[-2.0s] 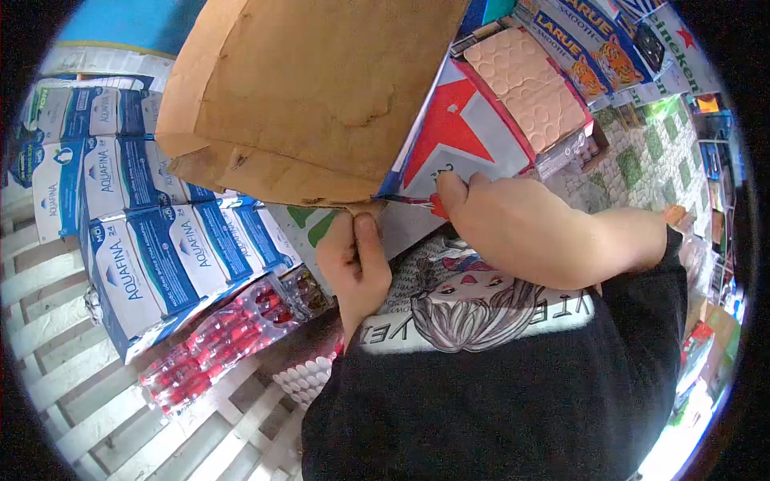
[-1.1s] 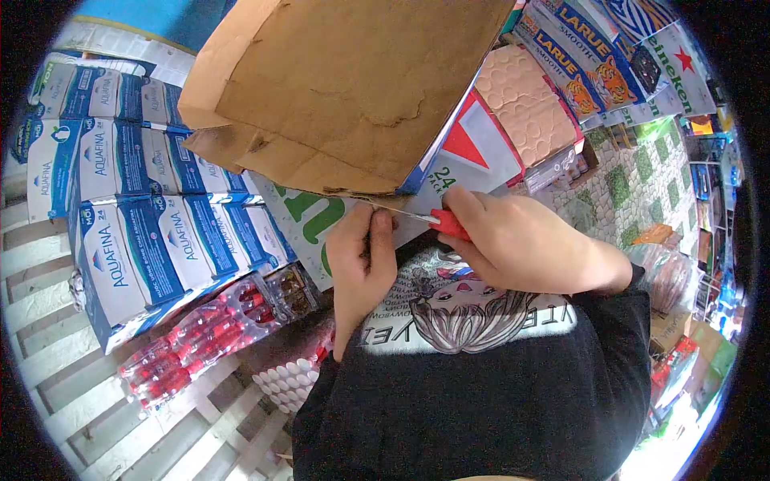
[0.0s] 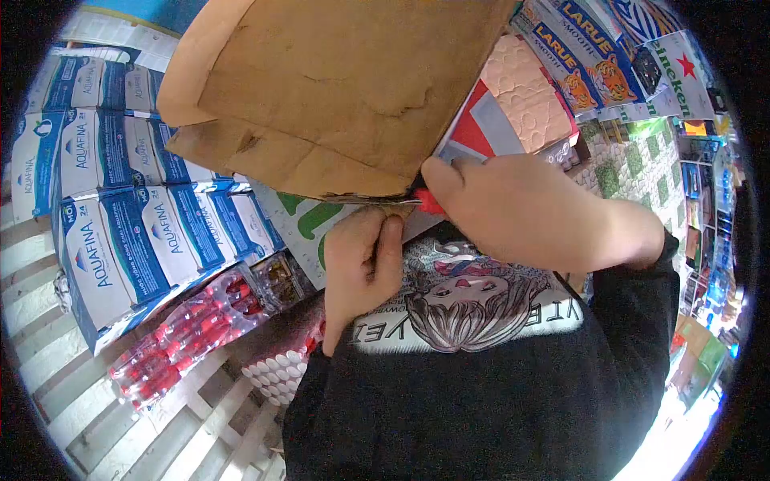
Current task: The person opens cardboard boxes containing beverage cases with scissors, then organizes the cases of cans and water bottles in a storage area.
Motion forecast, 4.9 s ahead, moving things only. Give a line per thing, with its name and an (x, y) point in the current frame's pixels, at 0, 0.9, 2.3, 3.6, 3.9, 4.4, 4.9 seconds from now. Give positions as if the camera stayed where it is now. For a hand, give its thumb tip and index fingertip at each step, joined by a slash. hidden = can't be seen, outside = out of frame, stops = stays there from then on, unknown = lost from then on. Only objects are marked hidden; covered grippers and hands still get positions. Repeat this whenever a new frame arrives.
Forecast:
blue Revive cardboard tray: (343, 78) (377, 73) (357, 75) (312, 63) (342, 46) (158, 92) outside
red utility knife: (430, 202) (455, 213) (445, 217) (429, 220) (458, 214) (366, 154) (383, 140)
left hand: (391, 221)/(401, 214) (371, 220)/(376, 233) (358, 226)/(367, 232) (367, 225)/(375, 232) (326, 216)/(347, 231) (139, 312)/(174, 310) (155, 160)/(187, 166)
right hand: (469, 204)/(454, 176) (487, 221)/(485, 198) (483, 227)/(478, 203) (470, 235)/(467, 213) (493, 232)/(489, 208) (374, 196)/(333, 161) (184, 172)/(183, 106)

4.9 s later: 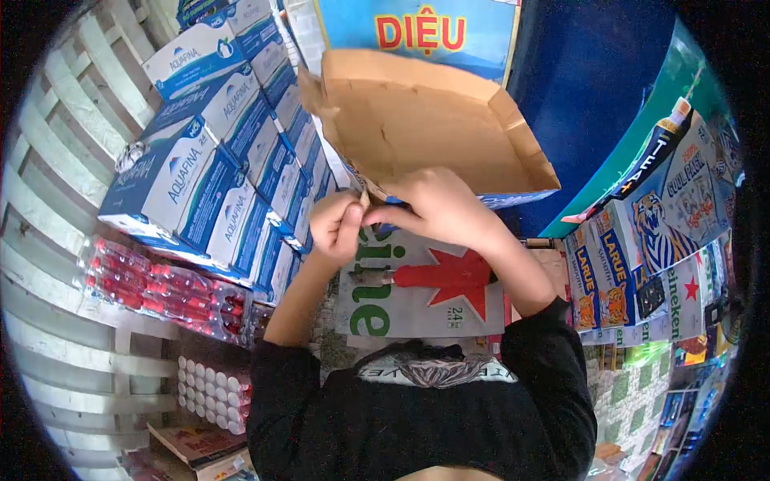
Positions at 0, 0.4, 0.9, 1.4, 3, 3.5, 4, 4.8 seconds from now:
blue Revive cardboard tray: (427, 130) (433, 136) (380, 134) (390, 149) (397, 5) (349, 55) (409, 181) (436, 185)
left hand: (360, 205)/(358, 217) (383, 217)/(362, 235) (348, 224)/(363, 217) (321, 218)/(342, 221) (109, 171)/(110, 150) (225, 261)/(275, 169) (305, 272)/(320, 247) (317, 291)/(296, 267)
right hand: (370, 222)/(380, 194) (383, 240)/(394, 223) (411, 198)/(413, 183) (414, 182)/(426, 164) outside outside (486, 115)/(479, 123) (556, 211)/(538, 215)

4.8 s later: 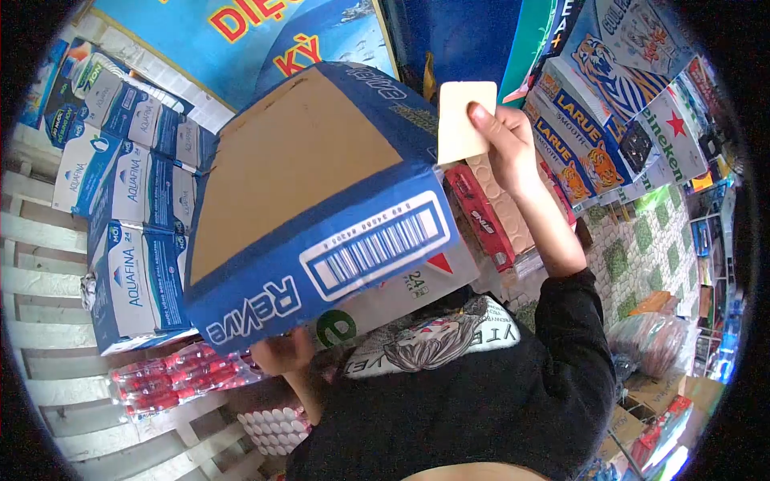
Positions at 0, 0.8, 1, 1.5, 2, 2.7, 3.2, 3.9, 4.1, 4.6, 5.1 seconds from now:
blue Revive cardboard tray: (295, 174) (254, 221) (272, 203) (298, 184) (325, 173) (299, 128) (297, 84) (334, 127) (314, 117) outside outside
left hand: (262, 338)/(232, 328) (273, 393)/(233, 397) (268, 378)/(249, 371) (303, 343)/(270, 310) (203, 262)/(205, 244) (214, 199)/(186, 187) (100, 190)/(117, 160) (129, 143)/(129, 134) (118, 166)/(114, 156) (71, 232)/(81, 130) (86, 52)/(86, 43)
right hand: (468, 114)/(448, 129) (452, 161)/(430, 173) (467, 144)/(457, 166) (469, 125)/(467, 153) (562, 173)/(512, 169) (438, 115)/(431, 82) (515, 57)/(492, 23) (545, 68)/(504, 59) (628, 206)/(558, 119) (633, 27)/(635, 15) unknown

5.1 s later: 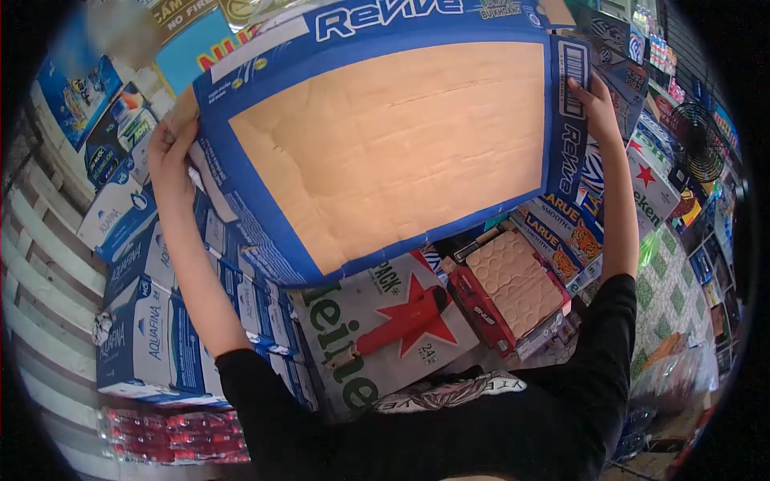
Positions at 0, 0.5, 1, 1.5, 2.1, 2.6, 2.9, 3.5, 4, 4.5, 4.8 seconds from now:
blue Revive cardboard tray: (397, 144) (455, 174) (490, 265) (504, 298) (499, 299) (507, 293) (511, 297) (512, 301) (516, 295) (515, 292) (508, 294)
left hand: (188, 120)/(182, 110) (310, 49)/(305, 21) (367, 172)/(379, 145) (315, 298)/(308, 277) (501, 356)/(490, 346) (465, 319)/(470, 327) (459, 326)/(471, 326) (472, 312)/(451, 315) (479, 308)/(472, 315) (476, 314)/(468, 318) (471, 313)/(461, 322)
right hand: (567, 78)/(564, 67) (604, 167)/(606, 155) (561, 308)/(567, 300) (564, 326)/(568, 320) (558, 330)/(561, 326) (562, 326)/(564, 320) (569, 340)/(568, 328) (559, 350)/(562, 347) (565, 338)/(560, 336) (536, 297)/(554, 283) (521, 301)/(542, 288)

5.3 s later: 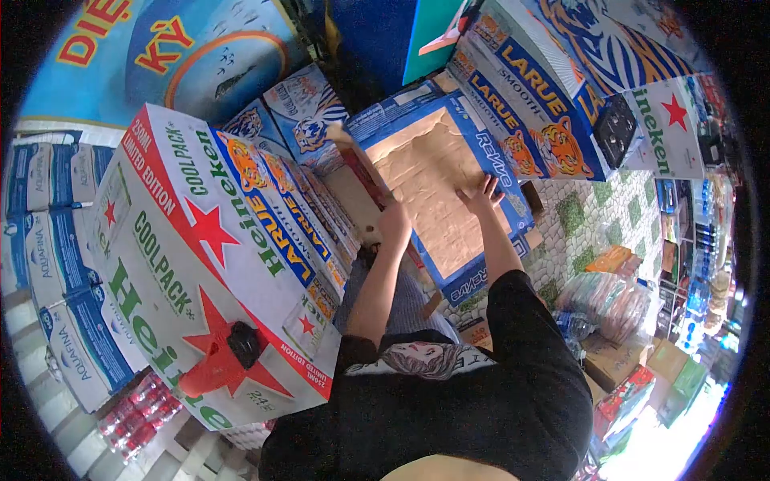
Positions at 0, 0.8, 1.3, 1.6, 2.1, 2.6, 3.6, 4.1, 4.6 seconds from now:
blue Revive cardboard tray: (439, 192) (448, 223) (448, 223) (448, 223) (448, 223) hidden hidden hidden hidden
red utility knife: (217, 363) (217, 363) (217, 363) (217, 363) (210, 346) (184, 425) (223, 428) (229, 431) (229, 432)
left hand: (402, 215)/(396, 215) (370, 281)/(366, 277) (328, 341)/(329, 339) (323, 369)/(328, 367) (350, 392)/(353, 389) (328, 417)/(331, 412) (304, 418)/(309, 412) (319, 405)/(321, 399) (273, 444)/(277, 449)
right hand: (453, 194)/(484, 177) (462, 190)/(490, 172) (434, 176)/(435, 151) (223, 449)/(172, 402) (235, 377)/(202, 354) (187, 447)/(184, 422) (222, 432)/(230, 433) (227, 438)/(235, 436) (232, 442)/(231, 437)

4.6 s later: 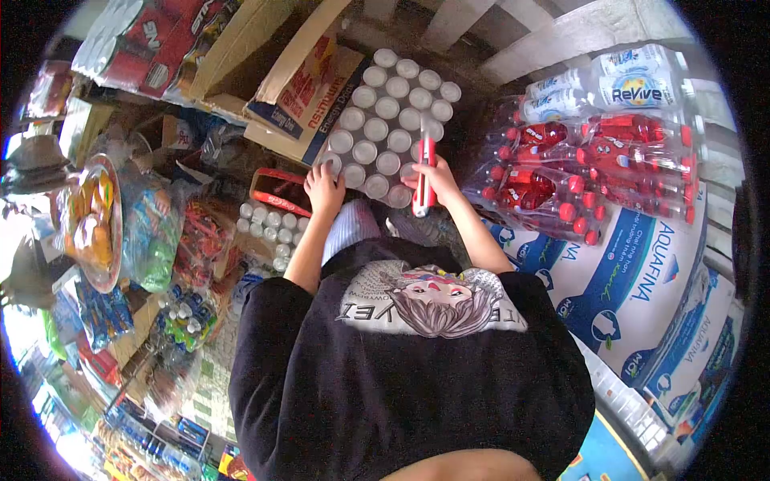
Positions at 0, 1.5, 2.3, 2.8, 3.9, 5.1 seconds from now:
red utility knife: (425, 172) (411, 131) (405, 134) (408, 130) (403, 140) (402, 146)
left hand: (341, 177)/(328, 164) (354, 149)/(336, 128) stops
right hand: (414, 164)/(418, 157) (408, 104)/(416, 92) (404, 108)/(407, 100) (406, 104)/(407, 99) (398, 110)/(401, 112) (397, 118)/(407, 106)

